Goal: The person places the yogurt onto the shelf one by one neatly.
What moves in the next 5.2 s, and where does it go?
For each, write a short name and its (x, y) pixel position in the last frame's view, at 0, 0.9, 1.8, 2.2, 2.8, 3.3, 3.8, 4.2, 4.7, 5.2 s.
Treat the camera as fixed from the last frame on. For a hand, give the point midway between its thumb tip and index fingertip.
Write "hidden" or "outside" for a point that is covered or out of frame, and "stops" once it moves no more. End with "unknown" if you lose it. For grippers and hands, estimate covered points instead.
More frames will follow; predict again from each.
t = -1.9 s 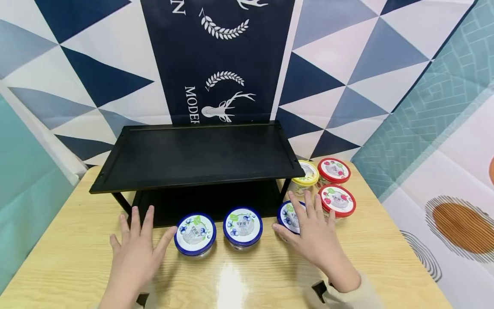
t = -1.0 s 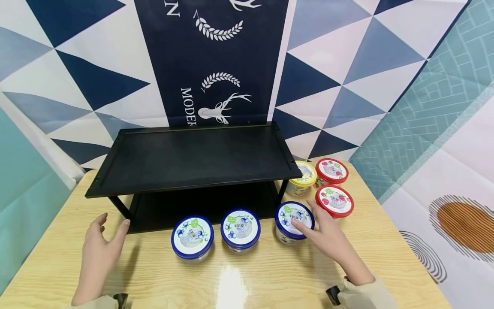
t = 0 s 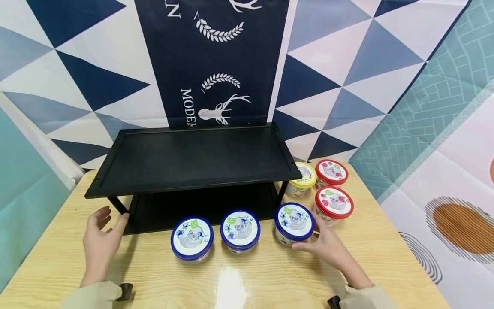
blue-lidded yogurt cup: (294, 224) (294, 224) (294, 224) (294, 224) (297, 223) (308, 212) (320, 202) (327, 192) (329, 176) (333, 167)
left hand: (123, 210) (124, 201) stops
right hand: (309, 226) (306, 226) (303, 224) (304, 224) (307, 223) (317, 211) (329, 201) (334, 190) (337, 174) (338, 166)

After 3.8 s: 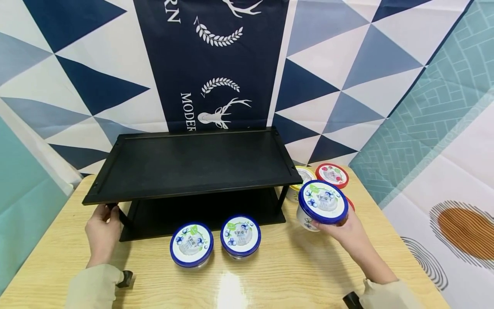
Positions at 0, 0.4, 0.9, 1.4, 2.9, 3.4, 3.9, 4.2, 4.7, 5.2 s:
blue-lidded yogurt cup: (321, 207) (328, 196) (330, 180) (333, 171) (303, 156) (291, 153) (277, 151) (270, 150) (262, 150) (249, 148)
right hand: (330, 206) (335, 195) (338, 178) (338, 170) (312, 153) (299, 150) (287, 149) (279, 149) (270, 147) (258, 146)

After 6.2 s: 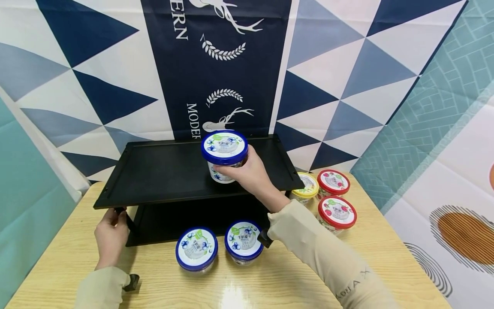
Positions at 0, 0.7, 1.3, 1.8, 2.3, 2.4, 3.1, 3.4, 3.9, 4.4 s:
blue-lidded yogurt cup: (224, 155) (210, 156) (195, 158) (183, 158) (177, 160) (176, 160) (170, 162) stops
right hand: (235, 152) (222, 153) (207, 155) (195, 155) (189, 157) (188, 157) (181, 159) stops

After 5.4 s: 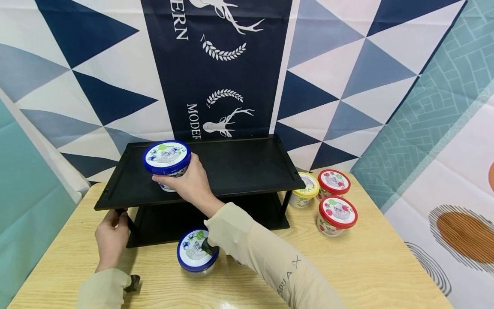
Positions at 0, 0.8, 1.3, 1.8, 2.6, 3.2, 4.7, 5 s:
right hand: (180, 162) (180, 162) (183, 163) (192, 162) (217, 162) (231, 166) (262, 181) (267, 186)

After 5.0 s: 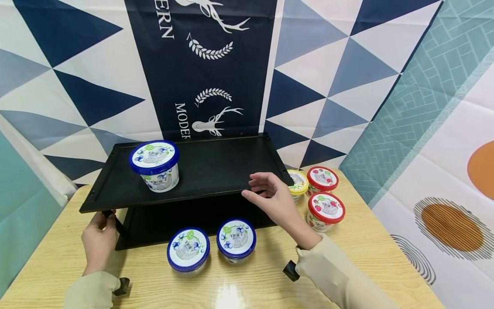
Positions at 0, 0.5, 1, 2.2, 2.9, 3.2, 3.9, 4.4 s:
right hand: (256, 184) (264, 193) (269, 205) (269, 232) (264, 239) (261, 240) (254, 242) (251, 241)

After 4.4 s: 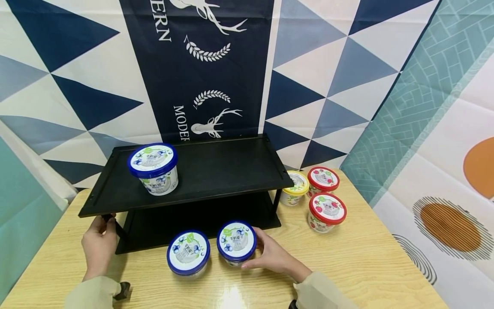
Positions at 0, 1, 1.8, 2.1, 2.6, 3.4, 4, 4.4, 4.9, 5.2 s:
blue-lidded yogurt cup: (237, 243) (237, 243) (237, 242) (239, 241) (243, 238) (246, 234) (248, 230) (248, 226) (247, 217) (247, 211)
right hand: (252, 243) (246, 244) (247, 243) (249, 242) (252, 239) (255, 235) (257, 230) (259, 225) (258, 216) (257, 211)

